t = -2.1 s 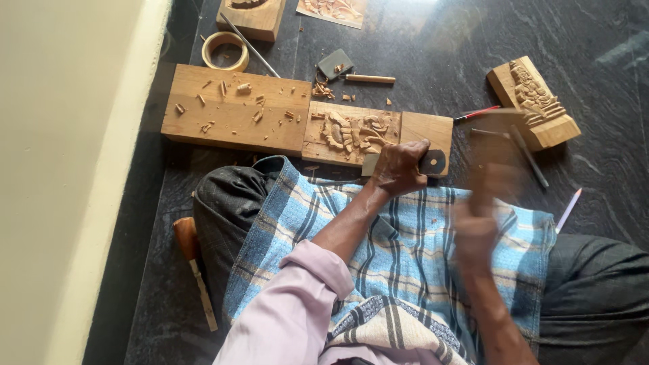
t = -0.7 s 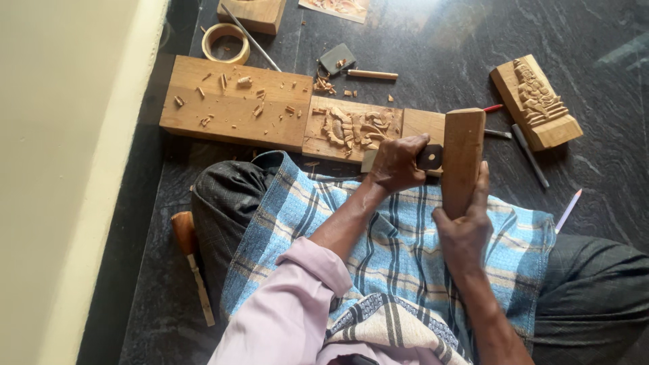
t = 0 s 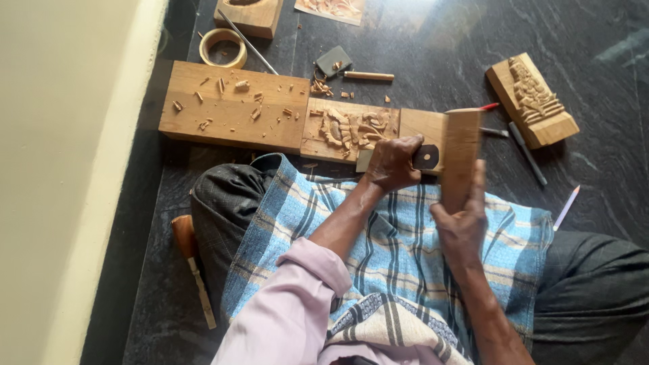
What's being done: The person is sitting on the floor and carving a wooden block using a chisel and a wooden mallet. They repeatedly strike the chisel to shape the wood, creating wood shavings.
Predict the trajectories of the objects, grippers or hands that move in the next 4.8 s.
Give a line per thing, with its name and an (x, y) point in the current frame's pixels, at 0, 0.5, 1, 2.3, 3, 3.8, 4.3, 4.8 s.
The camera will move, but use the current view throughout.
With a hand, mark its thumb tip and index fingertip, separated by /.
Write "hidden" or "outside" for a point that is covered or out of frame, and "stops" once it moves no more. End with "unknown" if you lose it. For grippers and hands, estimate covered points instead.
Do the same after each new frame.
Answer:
flat wooden mallet: (459, 160) (533, 162) (520, 156) (550, 150) (528, 148) (482, 153) (522, 150) (459, 152)
flat metal chisel blade: (400, 159) (401, 160) (419, 171) (400, 160) (412, 167) (398, 158) stops
left hand: (440, 167)/(421, 152) (420, 157)/(415, 155) (446, 172)/(446, 163) (432, 159)/(418, 154) (441, 168)/(435, 157) (420, 153)/(416, 150) stops
right hand: (442, 204)/(491, 164) (459, 198)/(484, 190) (465, 193)/(531, 164) (481, 191)/(545, 170) (474, 189)/(543, 160) (449, 194)/(480, 168) (469, 193)/(538, 165) (441, 201)/(484, 164)

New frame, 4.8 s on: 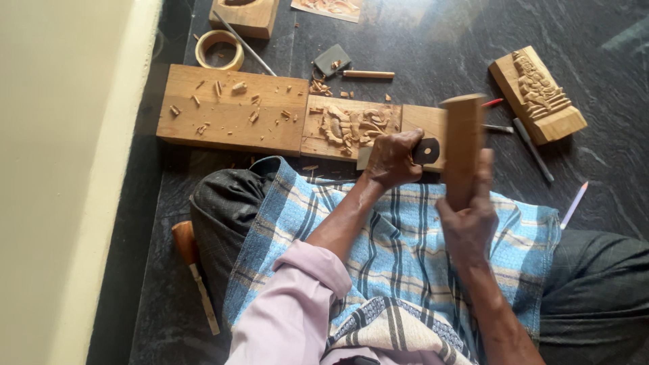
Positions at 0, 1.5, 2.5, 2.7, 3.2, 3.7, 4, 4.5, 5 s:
flat wooden mallet: (462, 151) (509, 141) (509, 149) (480, 141) (510, 141) (496, 145) (499, 144) (489, 140) (443, 153)
flat metal chisel blade: (400, 155) (402, 157) (396, 153) (390, 151) (397, 152) (396, 152) (394, 152) (391, 152) (386, 153)
left hand: (421, 149)/(419, 145) (431, 151)/(425, 148) (415, 148)/(414, 144) (410, 143)/(407, 143) (413, 146)/(415, 138) (416, 144)/(414, 136) (414, 144)/(410, 142) (411, 143)/(408, 144) (408, 147)/(404, 149)
right hand: (445, 202)/(488, 163) (460, 183)/(526, 152) (463, 190)/(528, 156) (452, 190)/(508, 146) (460, 185)/(527, 149) (458, 190)/(520, 156) (457, 189)/(507, 152) (457, 188)/(515, 147) (430, 203)/(472, 152)

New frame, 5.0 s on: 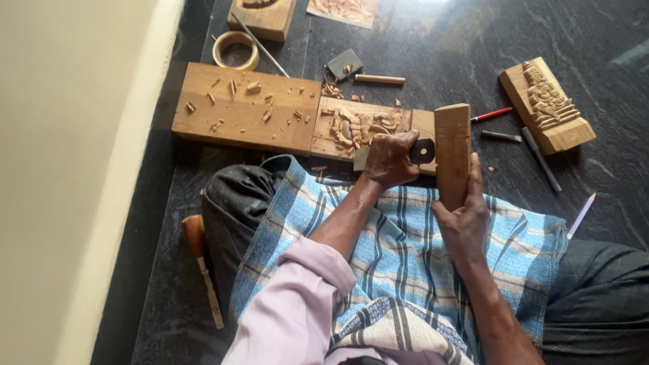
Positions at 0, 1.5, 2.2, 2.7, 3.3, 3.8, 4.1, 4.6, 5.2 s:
flat wooden mallet: (453, 157) (517, 154) (452, 159) (504, 154) (498, 156) (492, 153) (494, 154) (504, 155) (488, 151)
left hand: (418, 151)/(414, 153) (421, 159)/(420, 155) (416, 155)/(413, 156) (415, 159)/(413, 155) (413, 159)/(410, 159) (426, 162)/(421, 160) (414, 153)/(410, 150) (410, 154)/(408, 153) (406, 152)/(407, 152)
right hand: (438, 205)/(482, 157) (469, 196)/(536, 159) (436, 203)/(482, 164) (459, 193)/(524, 163) (452, 196)/(515, 167) (449, 195)/(509, 160) (450, 195)/(515, 160) (457, 190)/(523, 169) (445, 194)/(510, 157)

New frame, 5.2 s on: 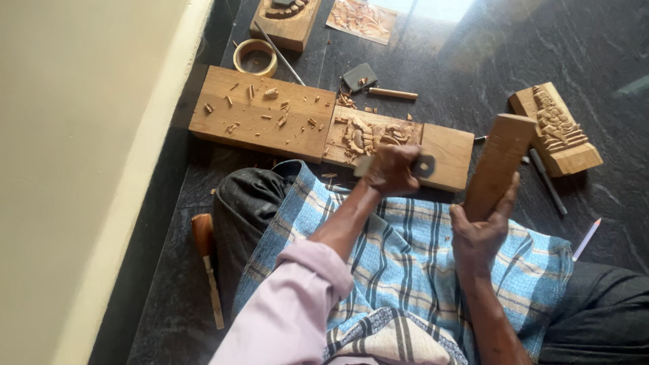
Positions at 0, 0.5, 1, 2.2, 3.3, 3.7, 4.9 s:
flat wooden mallet: (498, 166) (514, 166) (447, 170) (479, 168) (453, 165) (495, 158) (512, 159)
right hand: (454, 206)/(520, 174) (466, 206)/(533, 176) (436, 215)/(477, 169) (450, 207)/(506, 169) (444, 210)/(478, 177) (461, 199)/(518, 169) (463, 197)/(530, 174)

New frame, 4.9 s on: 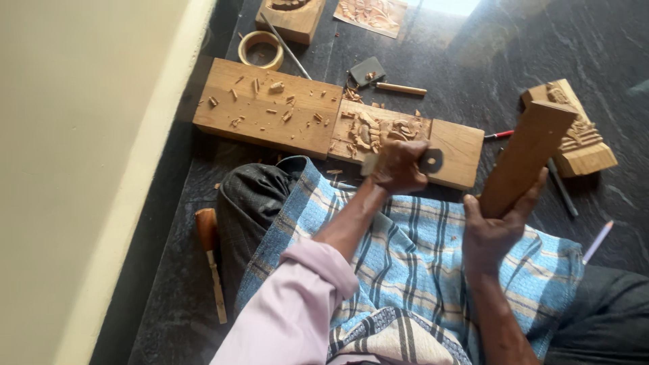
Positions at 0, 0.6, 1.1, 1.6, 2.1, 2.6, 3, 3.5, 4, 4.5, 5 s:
flat wooden mallet: (524, 159) (470, 161) (517, 157) (480, 162) (497, 158) (452, 164) (446, 163) (499, 163) (521, 162) (478, 161) (502, 169)
flat metal chisel blade: (404, 162) (400, 161) (413, 167) (406, 158) (397, 159) (393, 158) (391, 157) (403, 160) (406, 161) (398, 157) (408, 167)
left hand: (425, 160)/(422, 159) (423, 158)/(419, 157) (438, 166)/(433, 164) (427, 157)/(423, 155) (419, 157)/(414, 155) (421, 158)/(414, 157) (417, 158)/(413, 155) (426, 158)/(421, 157) (425, 161)/(424, 159) (422, 152)/(418, 153) (428, 169)/(427, 166)
right hand: (471, 197)/(543, 175) (448, 203)/(491, 173) (471, 197)/(539, 169) (455, 205)/(512, 172) (462, 200)/(523, 165) (440, 209)/(473, 170) (438, 207)/(478, 163) (458, 200)/(523, 167) (473, 201)/(541, 174) (450, 201)/(504, 163) (464, 208)/(523, 177)

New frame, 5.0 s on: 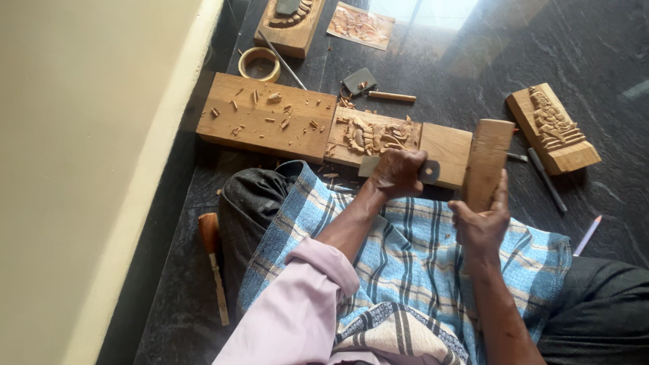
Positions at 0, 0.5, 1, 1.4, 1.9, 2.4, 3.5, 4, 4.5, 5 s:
flat wooden mallet: (487, 165) (459, 163) (481, 173) (475, 169) (473, 171) (516, 133) (358, 112) (371, 19) (354, 101) (339, 70)
flat metal chisel blade: (401, 168) (357, 134) (350, 104) (343, 114) (352, 138) (382, 153) (387, 150) (384, 147) (389, 146) (391, 150)
left hand: (419, 170)/(418, 167) (394, 130)/(382, 119) (354, 94)/(353, 67) (353, 100)/(347, 93) (355, 134)/(356, 133) (388, 149)/(385, 148) (391, 147)/(389, 151) (388, 146)/(387, 151) (394, 148)/(392, 152) (395, 153)/(392, 161)
right hand: (453, 204)/(506, 173) (443, 207)/(487, 163) (476, 220)/(498, 171) (471, 215)/(493, 172) (470, 216)/(494, 175) (493, 179)/(523, 142) (380, 101)/(388, 91) (416, 41)/(422, 10) (383, 92)/(368, 74) (362, 69)/(363, 48)

